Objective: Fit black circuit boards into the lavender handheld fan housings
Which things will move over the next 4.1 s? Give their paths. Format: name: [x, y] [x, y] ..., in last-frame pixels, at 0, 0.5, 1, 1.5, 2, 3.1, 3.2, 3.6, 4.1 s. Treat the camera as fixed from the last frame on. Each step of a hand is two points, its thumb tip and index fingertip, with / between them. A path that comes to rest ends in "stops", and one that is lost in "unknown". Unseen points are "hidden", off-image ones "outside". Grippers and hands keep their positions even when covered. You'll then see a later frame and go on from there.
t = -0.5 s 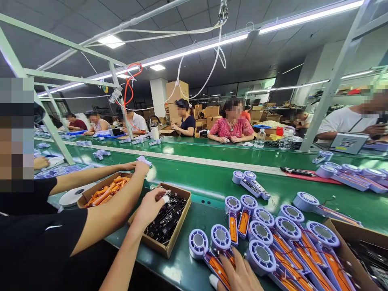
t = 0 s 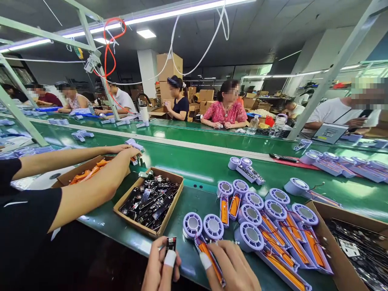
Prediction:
black circuit board: [171, 247] [171, 251] [175, 253] [177, 258] [177, 259] [177, 263] [175, 265] [170, 260] [174, 258]
lavender fan housing with orange battery: [202, 245] [198, 237] [194, 239] [193, 242] [193, 241] [190, 243] [194, 254] stops
left hand: [172, 251]/[170, 239] [182, 251]/[183, 245] [188, 256]/[191, 257] [183, 260]/[187, 269] [179, 266]/[184, 259] [176, 269]/[179, 285] [174, 268]/[180, 276] [172, 264]/[174, 248] [175, 266]/[180, 268]
right hand: [206, 249]/[203, 238] [200, 250]/[189, 244] [198, 260]/[184, 252] [195, 260]/[185, 259] [194, 260]/[184, 260] [188, 261]/[182, 264] [197, 263]/[190, 249] [203, 255]/[199, 245] [190, 259]/[179, 257]

